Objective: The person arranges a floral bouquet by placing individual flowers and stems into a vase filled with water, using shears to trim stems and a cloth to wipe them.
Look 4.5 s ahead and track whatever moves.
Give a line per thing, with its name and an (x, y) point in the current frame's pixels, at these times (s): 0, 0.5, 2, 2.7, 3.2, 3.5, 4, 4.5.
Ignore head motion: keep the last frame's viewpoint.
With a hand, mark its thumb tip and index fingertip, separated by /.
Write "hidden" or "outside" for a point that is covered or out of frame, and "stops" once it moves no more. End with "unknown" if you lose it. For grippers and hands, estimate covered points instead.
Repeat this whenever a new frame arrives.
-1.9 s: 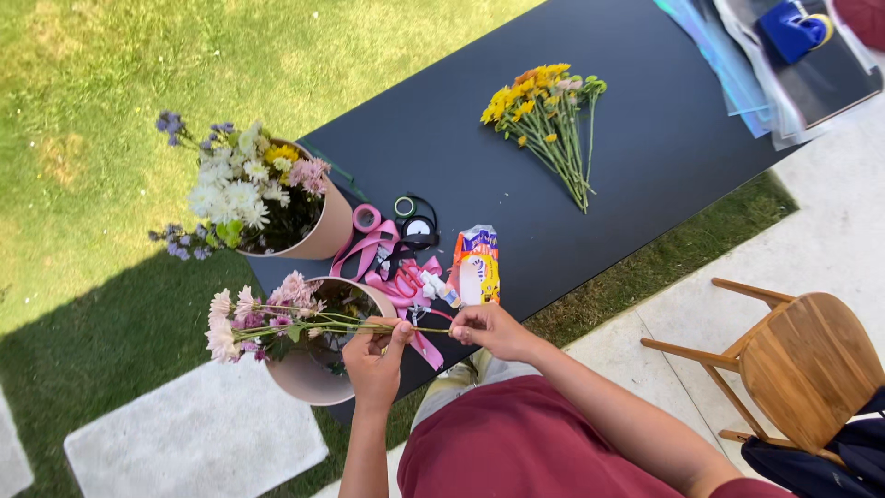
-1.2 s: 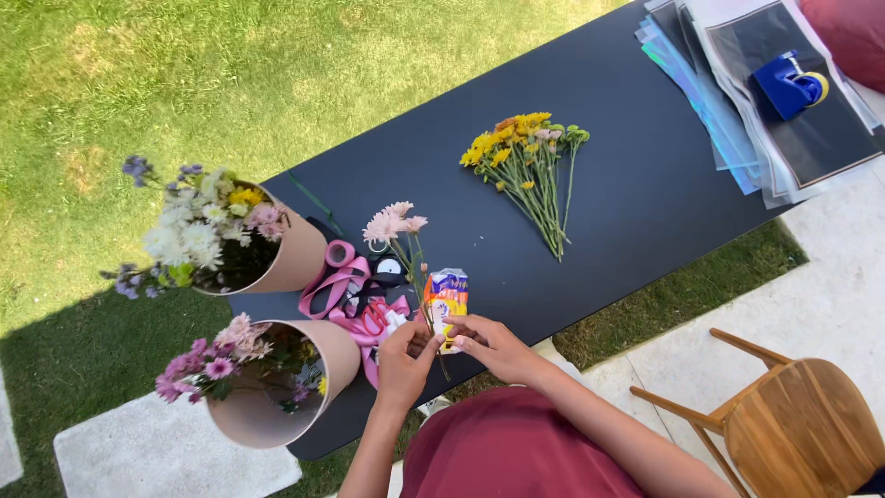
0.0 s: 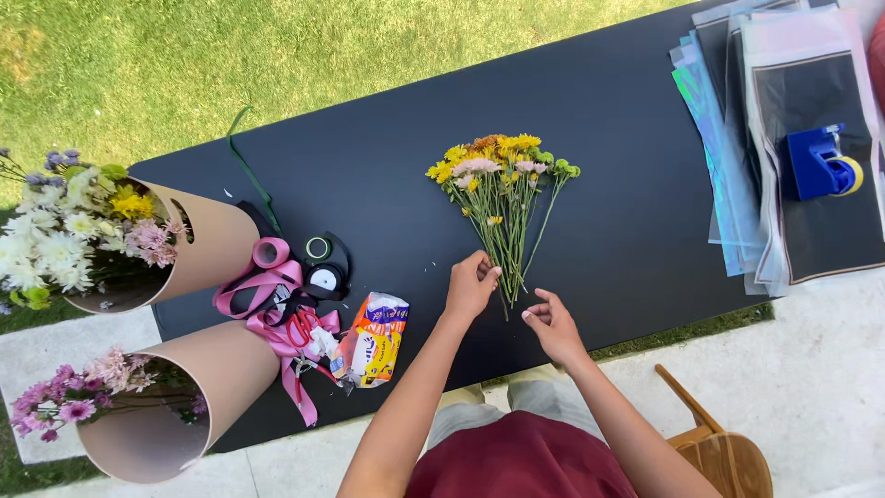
pale pink flower stem: (122, 375) (122, 375) (122, 375) (122, 375) (122, 375) (122, 375) (122, 375) (114, 429)
red-handled shears: (312, 367) (312, 367) (312, 367) (312, 367) (326, 386) (315, 392) (315, 392) hidden
left hand: (497, 269)/(492, 274) (493, 243)/(475, 245) (304, 433)/(301, 434) (294, 404)/(290, 402) (332, 403)/(324, 392) outside/(270, 474) (231, 485)/(249, 474) outside
right hand: (526, 315)/(536, 293) (531, 233)/(549, 221) (399, 368)/(417, 348) (385, 409)/(406, 380) (409, 426)/(431, 397) (267, 440)/(268, 433) (143, 416)/(178, 364) (121, 446)/(134, 413)

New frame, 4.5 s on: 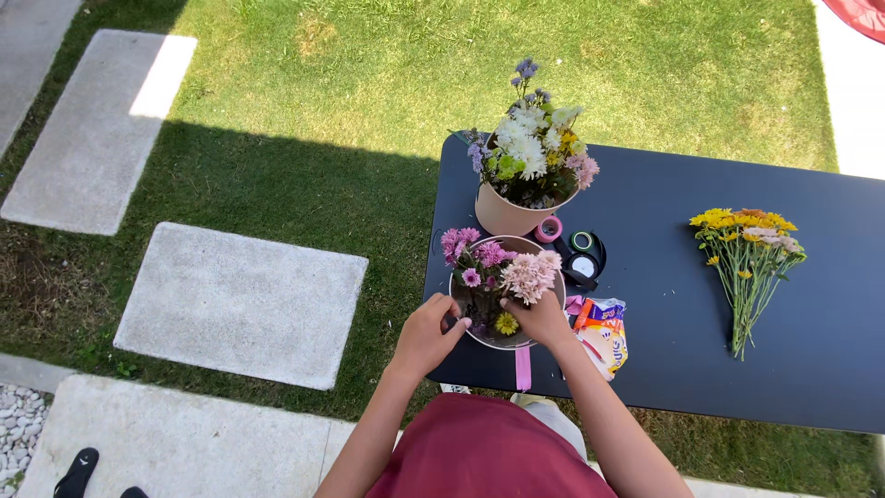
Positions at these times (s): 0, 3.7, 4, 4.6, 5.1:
pale pink flower stem: (530, 281) (586, 277) (543, 247) (515, 264) (455, 308)
left hand: (468, 327)/(457, 325) (508, 297)/(485, 273) (500, 288)/(485, 274) (514, 303)/(499, 294) (489, 327)/(499, 312)
right hand: (503, 301)/(508, 284) (543, 294)/(549, 309) (539, 297)/(543, 306) (531, 310)/(550, 320) (514, 327)/(514, 290)

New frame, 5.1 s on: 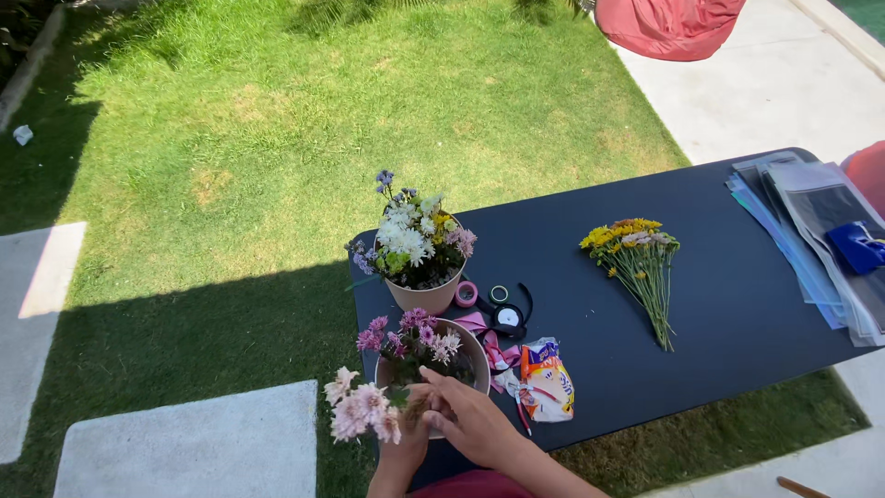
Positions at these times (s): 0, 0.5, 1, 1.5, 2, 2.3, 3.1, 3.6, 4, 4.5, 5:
pale pink flower stem: (384, 408) (349, 449) (349, 426) (367, 435) (370, 431) (373, 430) (365, 428) (363, 426) (354, 418) stops
red-handled shears: (523, 409) (523, 409) (526, 400) (528, 393) (532, 374) (529, 367) (527, 387) (533, 395) (495, 404) (484, 403) (479, 399)
left hand: (427, 413)/(431, 394) (421, 396)/(427, 385) (434, 393)/(442, 388) (444, 387)/(451, 381) (449, 383)/(457, 377) (449, 387)/(457, 381) (446, 390)/(454, 385) (442, 389)/(451, 384) (438, 382)/(445, 374) stops
right hand: (432, 411)/(423, 374) (449, 418)/(456, 361) (477, 385)/(471, 367) (513, 415)/(539, 381) (525, 401)/(543, 386) (522, 393)/(531, 383) (519, 397)/(536, 397) (527, 398)/(531, 405) (494, 407)/(480, 421) (479, 400)/(470, 421) (478, 402)/(470, 422)

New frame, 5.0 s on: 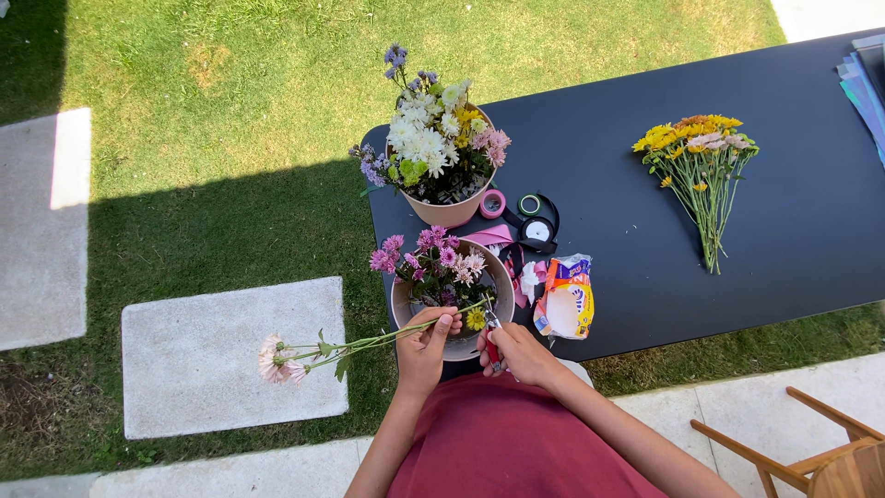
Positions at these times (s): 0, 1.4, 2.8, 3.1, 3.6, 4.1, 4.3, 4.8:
pale pink flower stem: (357, 344) (345, 345) (338, 333) (348, 348) (345, 337) (336, 352) (385, 338) (542, 286)
red-handled shears: (491, 335) (561, 310) stops
small white cloth: (530, 279) (529, 275) (461, 334) (482, 336) (521, 314) (533, 318) (515, 301) (515, 312)
left hand: (448, 314)/(457, 309) (435, 316)/(442, 313) (417, 320)/(438, 322) (436, 336)/(445, 325) (427, 330)/(429, 328) (417, 343)/(416, 347) (458, 351)/(457, 355) (590, 346)/(577, 356)
right hand: (490, 334)/(480, 352) (529, 273)/(532, 264) (448, 339)/(464, 345) (453, 336)/(465, 344) (508, 320)/(498, 310) (526, 307)/(520, 312) (525, 287)/(521, 285) (617, 343)/(591, 333)

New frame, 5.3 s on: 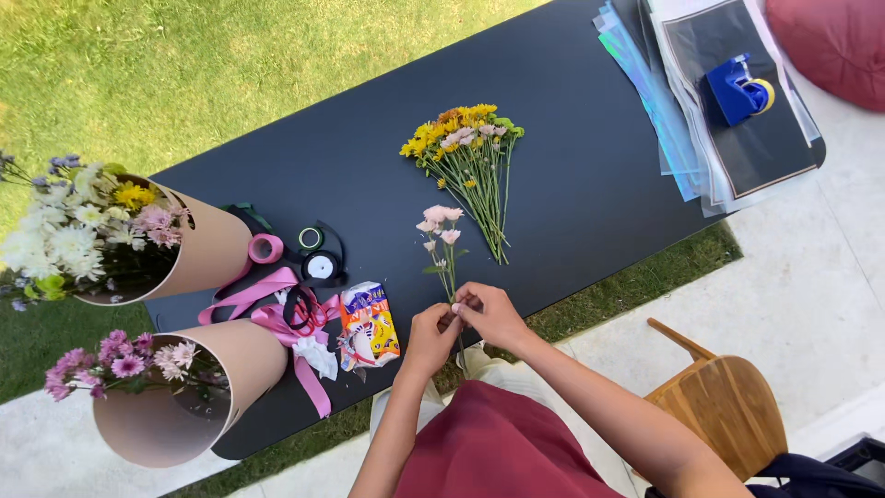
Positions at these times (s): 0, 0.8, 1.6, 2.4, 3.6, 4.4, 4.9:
pale pink flower stem: (447, 266) (455, 196) hidden hidden hidden hidden hidden
pale pink flower stem: (180, 364) (180, 364) (180, 364) (180, 364) (180, 364) (171, 367) (140, 395)
bunch of yellow and mixed flowers: (469, 166) (469, 166) (470, 166) (469, 169) (437, 181) stops
left hand: (459, 312)/(460, 324) (473, 231)/(472, 233) (481, 200)/(463, 195) (475, 207)/(456, 209) (304, 419)/(304, 426) (174, 415)/(169, 409) (160, 413)/(163, 416)
right hand: (461, 306)/(456, 301) (519, 266)/(519, 251) (491, 211)/(493, 198) (505, 222)/(510, 205) (318, 336)/(320, 317) (180, 395)/(190, 383) (124, 439)/(119, 429)

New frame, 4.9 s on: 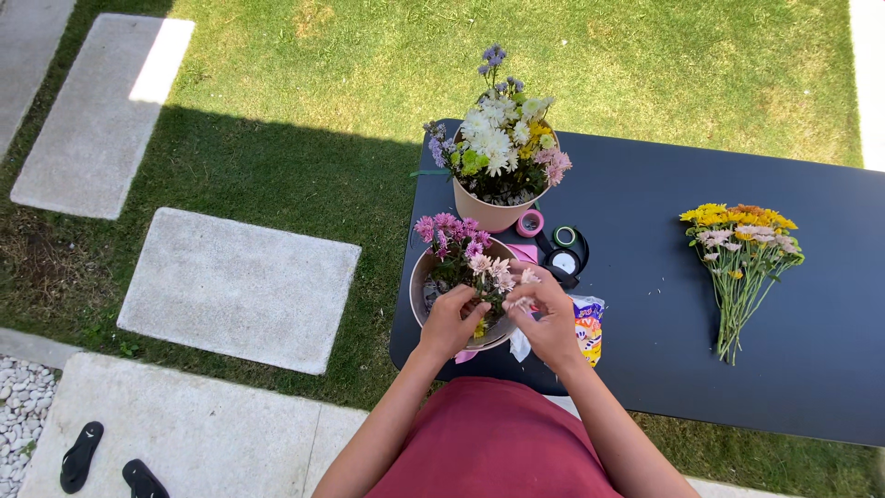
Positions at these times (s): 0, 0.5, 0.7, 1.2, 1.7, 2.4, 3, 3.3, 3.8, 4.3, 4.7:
pale pink flower stem: (498, 279) (507, 279) (513, 275) (514, 300) (506, 276) (459, 279) (446, 279) (458, 282) (509, 261) (498, 270) (485, 263)
left hand: (485, 301)/(479, 304) (492, 313)/(488, 304) (488, 305)/(488, 299) (487, 303)/(475, 303) (478, 301)/(484, 289) (470, 282)/(481, 281) (466, 284)/(477, 281) (473, 285)/(484, 278) (443, 277)/(448, 271) (452, 280)/(454, 276) (455, 284)/(454, 278)
right hand: (505, 305)/(514, 296) (487, 296)/(492, 294) (489, 299)/(489, 289) (485, 297)/(484, 291) (488, 295)/(492, 283) (495, 294)/(485, 280) (510, 276)/(504, 275) (480, 309)/(486, 272) (504, 291)/(513, 297) (509, 300)/(512, 292) (515, 296)/(511, 291)

